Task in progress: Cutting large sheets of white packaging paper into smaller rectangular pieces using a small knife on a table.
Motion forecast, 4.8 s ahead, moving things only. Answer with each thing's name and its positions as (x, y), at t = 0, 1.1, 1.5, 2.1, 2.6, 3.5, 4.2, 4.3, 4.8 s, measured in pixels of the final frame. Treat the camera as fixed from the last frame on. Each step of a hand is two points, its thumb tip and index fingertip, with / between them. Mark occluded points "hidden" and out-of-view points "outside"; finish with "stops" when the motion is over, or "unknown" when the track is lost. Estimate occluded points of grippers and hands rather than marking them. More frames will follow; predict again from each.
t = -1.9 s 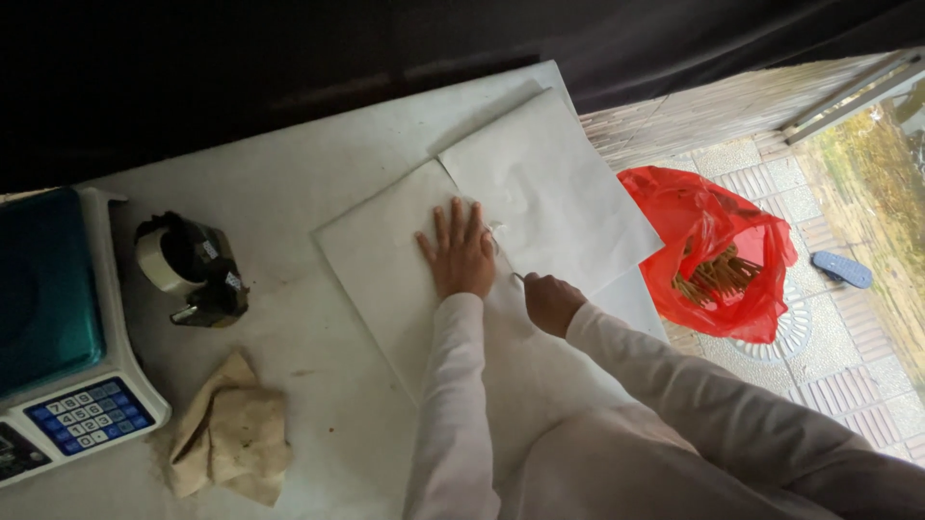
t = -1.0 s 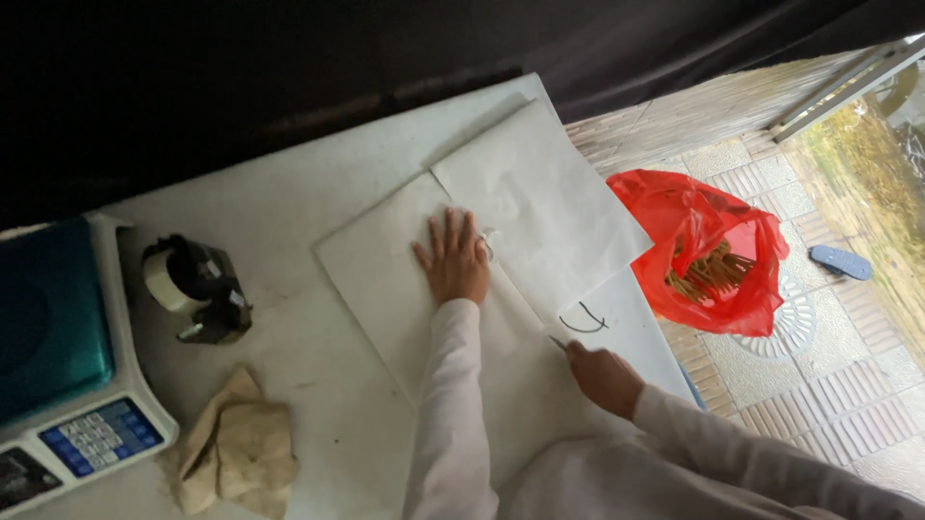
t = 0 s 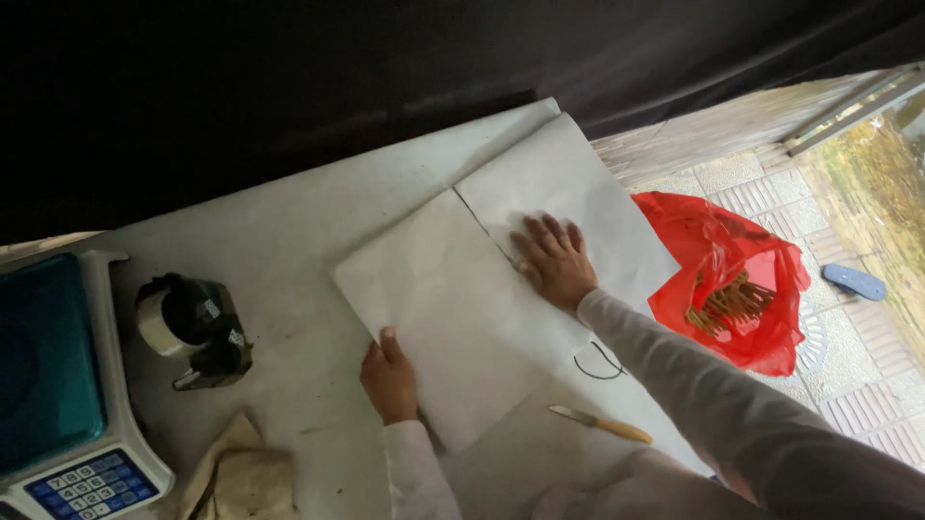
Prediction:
white paper piece: (445, 318) (450, 314) (449, 325) (445, 334) (401, 371) (348, 406) (391, 356) stops
folded stack of white paper sheets: (567, 220) (558, 212) (559, 209) (557, 213) (555, 216) (556, 226) (542, 226) (551, 233) (555, 223)
left hand: (385, 329)/(400, 349) (407, 363)/(414, 374) (406, 379)/(417, 396) (417, 405)/(425, 422) (381, 437)/(388, 465) (327, 458)/(339, 475) (536, 339)/(519, 306) (581, 343)/(568, 295) (598, 316)/(580, 299)
right hand: (517, 264)/(513, 234) (510, 257)/(510, 218) (512, 259)/(513, 219) (510, 262)/(511, 222) (512, 262)/(513, 226) (593, 277)/(586, 265) (614, 260)/(626, 248) (623, 264)/(628, 260) (672, 261)/(622, 254)

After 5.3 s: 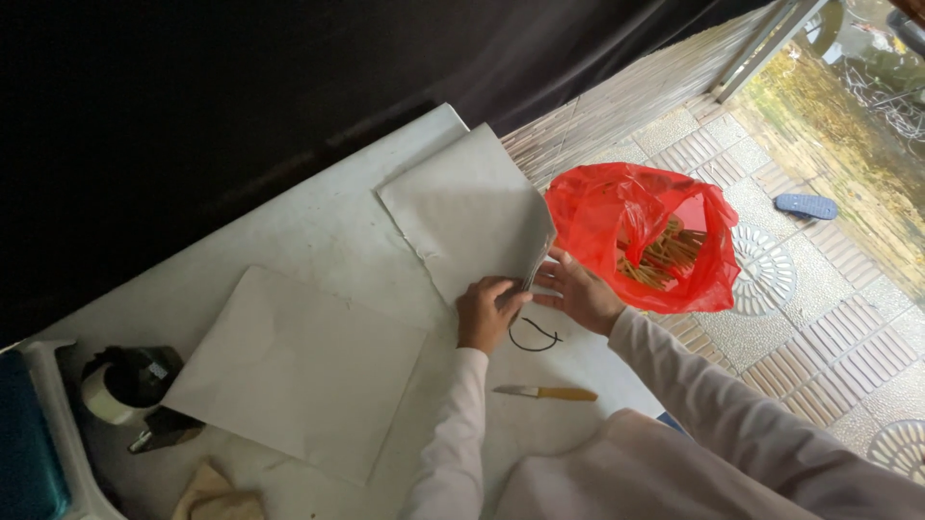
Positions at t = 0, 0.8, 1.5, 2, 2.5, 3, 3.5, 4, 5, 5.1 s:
folded stack of white paper sheets: (468, 220) (468, 221) (488, 236) (484, 262) (474, 250) (456, 266) (477, 271) (467, 265) stops
left hand: (532, 290)/(513, 283) (522, 290)/(511, 295) (468, 279)/(468, 283) (447, 278)/(462, 265) (508, 286)/(509, 291) (345, 252)/(358, 259) (483, 260)/(484, 261) (545, 279)/(538, 284) (552, 289)/(542, 282) (551, 290)/(543, 282)
right hand: (564, 249)/(537, 243) (545, 274)/(533, 255) (562, 283)/(548, 274) (565, 287)/(556, 290) (554, 289)/(555, 298) (576, 275)/(573, 286) (558, 280)/(570, 257) (552, 282)/(547, 267) (551, 280)/(548, 276) (550, 281)/(548, 278)

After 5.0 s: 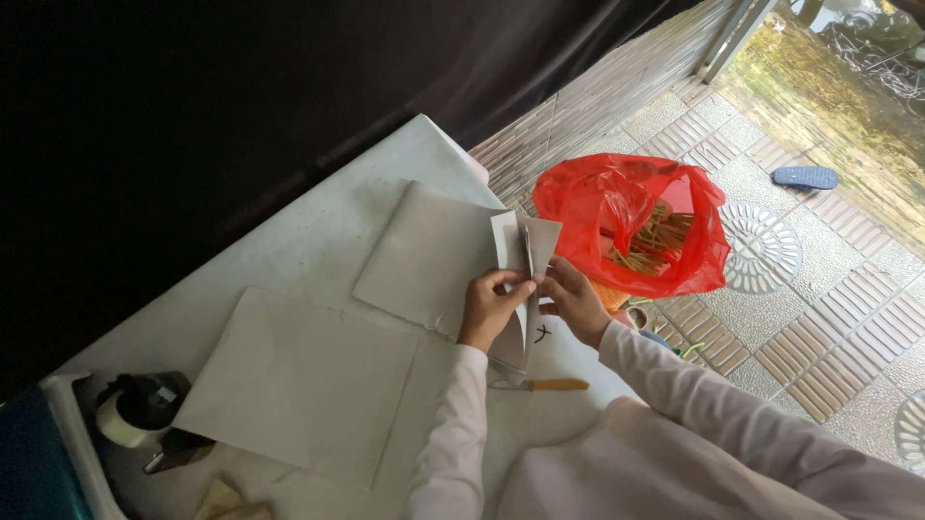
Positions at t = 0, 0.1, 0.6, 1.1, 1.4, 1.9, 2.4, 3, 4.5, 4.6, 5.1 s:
folded stack of white paper sheets: (451, 269) (450, 269) (451, 269) (465, 269) (474, 263) (477, 252) (481, 257) (494, 290) (420, 284) stops
left hand: (536, 284)/(527, 278) (536, 285)/(528, 278) (535, 287)/(529, 281) (548, 297)/(545, 294) (453, 304)/(448, 288) (465, 308)/(441, 287) (415, 291)/(338, 267) (463, 301)/(476, 275) (431, 343)/(439, 315) (433, 342)/(439, 318) (447, 329)/(446, 321)
right hand: (535, 276)/(532, 271) (534, 276)/(533, 273) (534, 275)/(531, 271) (545, 277)/(544, 269) (565, 288)/(560, 276) (563, 291)/(570, 295) (567, 289)/(561, 281) (601, 246)/(555, 254) (586, 246)/(580, 256) (589, 243)/(579, 256) (603, 237)/(576, 252)

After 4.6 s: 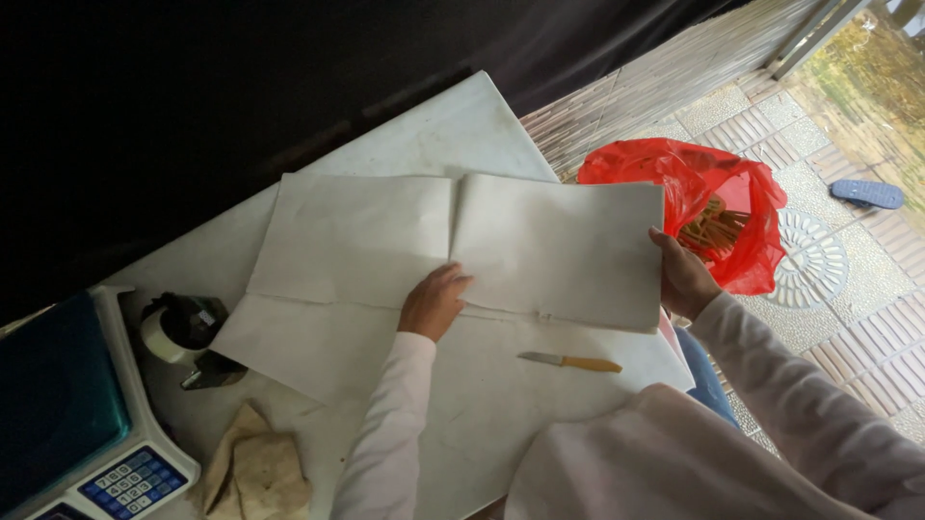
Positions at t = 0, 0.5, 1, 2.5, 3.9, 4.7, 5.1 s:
folded stack of white paper sheets: (458, 246) (456, 244) (466, 235) (456, 248) (468, 248) (453, 262) (468, 265)
left hand: (462, 305)/(471, 282) (478, 294)/(478, 286) (435, 277)/(436, 289) (418, 291)/(411, 284) (414, 297)/(428, 300) (428, 324)/(439, 327) (508, 282)/(524, 290)
right hand: (643, 224)/(627, 238) (658, 220)/(624, 234) (625, 243)/(623, 244) (631, 226)/(627, 247) (649, 260)/(642, 261) (642, 188)/(597, 213) (554, 278)/(542, 289)

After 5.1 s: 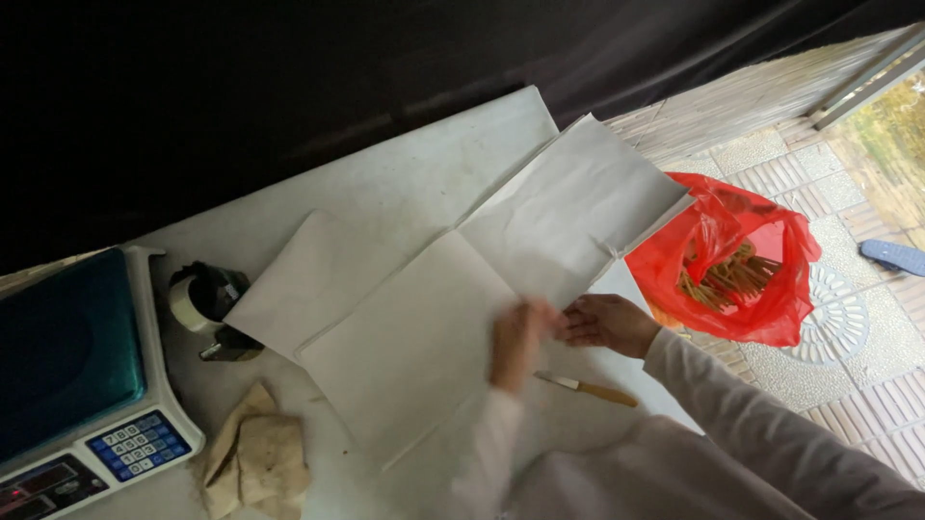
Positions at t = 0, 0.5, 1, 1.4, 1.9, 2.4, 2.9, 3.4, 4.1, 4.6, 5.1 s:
small knife with yellow handle: (587, 389) (587, 389) (587, 389) (582, 398) (581, 314) (582, 300) (551, 288) (495, 260) (486, 258) stops
folded stack of white paper sheets: (494, 277) (503, 278) (506, 280) (523, 289) (518, 288) (513, 296) (509, 297) (504, 307) (506, 319) stops
left hand: (535, 301)/(548, 311) (451, 233)/(456, 232) (458, 234)/(455, 233) (486, 233)/(488, 234) (370, 285)/(369, 317) (362, 367)/(373, 374) (380, 327)/(356, 313) (488, 278)/(469, 250) stops
right hand: (578, 302)/(564, 311) (570, 321)/(558, 325) (573, 335)/(566, 332) (586, 402)/(596, 405) (587, 316)/(581, 317) (583, 300)/(571, 314) (562, 299)/(558, 299) (506, 276)/(511, 260) (495, 272)/(498, 262) stops

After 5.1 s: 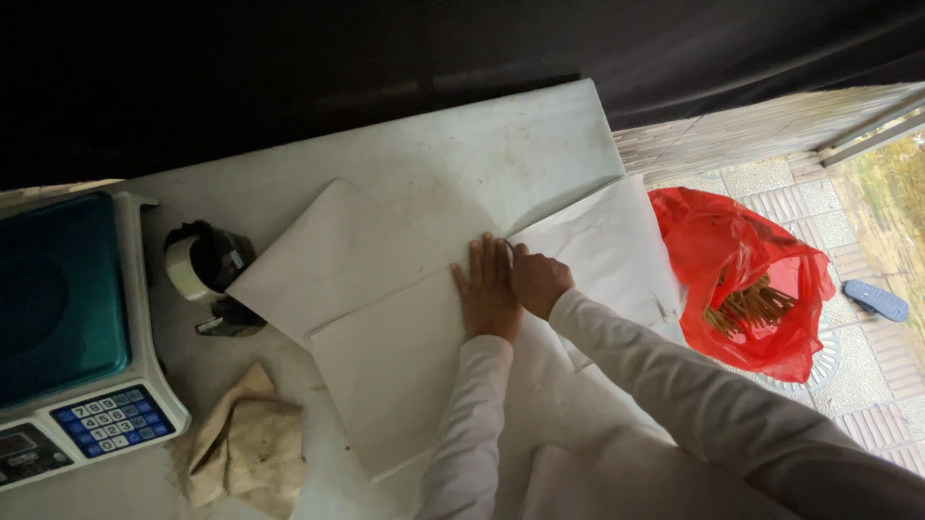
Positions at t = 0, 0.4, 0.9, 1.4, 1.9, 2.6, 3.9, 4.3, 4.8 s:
small knife with yellow handle: (513, 253) (515, 255) (518, 263) (526, 273) (534, 288) (554, 328) (568, 228) (554, 170) (555, 170)
folded stack of white paper sheets: (526, 321) (528, 323) (527, 320) (526, 316) (529, 312) (532, 313) stops
left hand: (513, 280)/(500, 242) (511, 279)/(499, 242) (512, 277)/(499, 240) (512, 277)/(498, 239) (510, 272)/(497, 238) (508, 267)/(497, 237) (498, 269)/(488, 238) (369, 387)/(328, 378) (360, 392)/(357, 410)
right hand: (520, 263)/(522, 260) (512, 271)/(525, 269) (525, 279)/(532, 278) (534, 292)/(539, 290) (547, 309)/(547, 306) (570, 352)/(569, 343) (574, 251)/(574, 231) (555, 193)/(535, 173) (545, 251)/(532, 228)

